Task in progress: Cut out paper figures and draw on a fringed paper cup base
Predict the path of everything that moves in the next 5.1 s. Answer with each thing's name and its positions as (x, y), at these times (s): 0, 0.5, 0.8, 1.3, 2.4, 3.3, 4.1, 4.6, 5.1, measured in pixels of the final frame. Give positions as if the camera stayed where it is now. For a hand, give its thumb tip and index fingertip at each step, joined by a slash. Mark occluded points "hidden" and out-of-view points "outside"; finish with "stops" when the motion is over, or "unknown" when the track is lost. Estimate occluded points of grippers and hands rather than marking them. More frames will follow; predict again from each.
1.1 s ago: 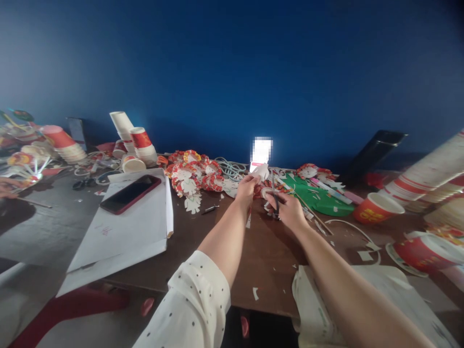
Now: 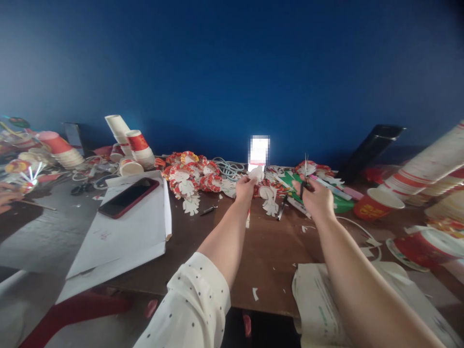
black-handled scissors: (304, 180) (308, 179) (312, 185) (312, 189) hidden (312, 192) stops
white paper figure cutout: (269, 199) (269, 199) (269, 199) (269, 199) (269, 199) (269, 199) (269, 199) (294, 181) (268, 201)
black and silver pen: (281, 210) (281, 210) (281, 210) (281, 210) (281, 210) (288, 204) (288, 193) (313, 179) (285, 194)
right hand: (292, 182)/(297, 180) (297, 184)/(299, 183) (308, 188)/(313, 186) (309, 191)/(312, 191) (291, 189)/(288, 189) (283, 196)/(283, 195) (280, 203)/(281, 198) (302, 179)/(300, 180) (272, 195)/(275, 197)

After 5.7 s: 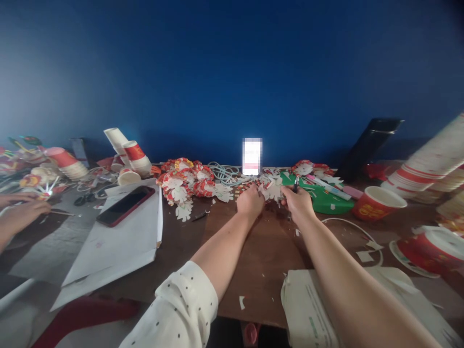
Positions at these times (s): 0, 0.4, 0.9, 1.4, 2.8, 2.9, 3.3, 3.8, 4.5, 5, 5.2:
white paper figure cutout: (255, 182) (257, 182) (260, 183) (266, 183) (267, 185) (267, 185) (269, 185) (271, 185) (275, 189) stops
left hand: (259, 191)/(258, 191) (257, 189)/(257, 188) (258, 184)/(260, 187) (260, 182)/(261, 184) (260, 183)/(262, 183) (260, 182)/(262, 183) (263, 183)/(265, 185) (264, 185)/(267, 186) (270, 188)/(273, 188) stops

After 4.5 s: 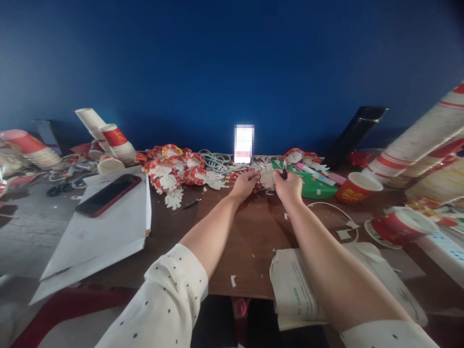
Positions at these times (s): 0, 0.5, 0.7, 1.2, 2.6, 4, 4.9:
right hand: (275, 172)/(272, 172) (276, 172)/(273, 174) (274, 172)/(272, 175) (270, 173)/(268, 175) (268, 173)/(268, 174) stops

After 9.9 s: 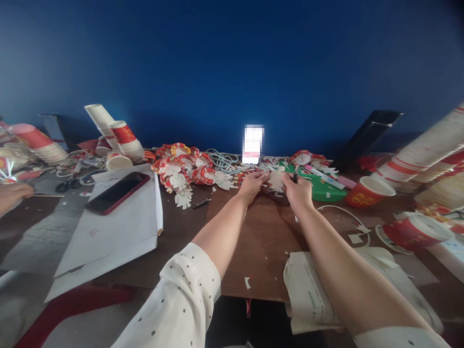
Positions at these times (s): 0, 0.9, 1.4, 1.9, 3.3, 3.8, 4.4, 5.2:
white paper figure cutout: (276, 179) (279, 177) (276, 175) (267, 168) (266, 181) (263, 186) (260, 192) (258, 192)
black and silver pen: (296, 176) (303, 176) (302, 176) (299, 176) (288, 172) (286, 183) (287, 177) (282, 185)
left hand: (272, 173)/(272, 176) (275, 180)/(274, 175) (272, 178)/(269, 177) (263, 171)/(261, 171) (264, 176)/(261, 172) unknown
right hand: (281, 171)/(280, 175) (286, 168)/(286, 172) (284, 168)/(289, 174) (282, 173)/(285, 177) (282, 174)/(281, 170) (284, 175)/(275, 167) (270, 177)/(266, 180) (268, 182)/(264, 187)

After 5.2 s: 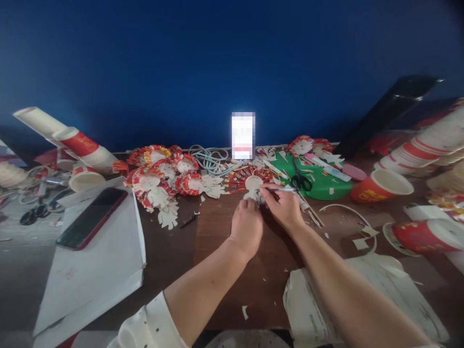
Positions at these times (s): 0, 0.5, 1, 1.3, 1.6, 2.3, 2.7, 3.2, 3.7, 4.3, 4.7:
black and silver pen: (279, 190) (279, 195) (276, 198) (277, 196) (276, 196) stops
left hand: (255, 213)/(258, 208) (257, 214)/(258, 203) (258, 214)/(257, 199) stops
right hand: (263, 189)/(259, 192) (260, 193)/(257, 191) (258, 193)/(254, 191) (259, 192)/(256, 190) (258, 191)/(255, 189) (257, 193)/(254, 192) stops

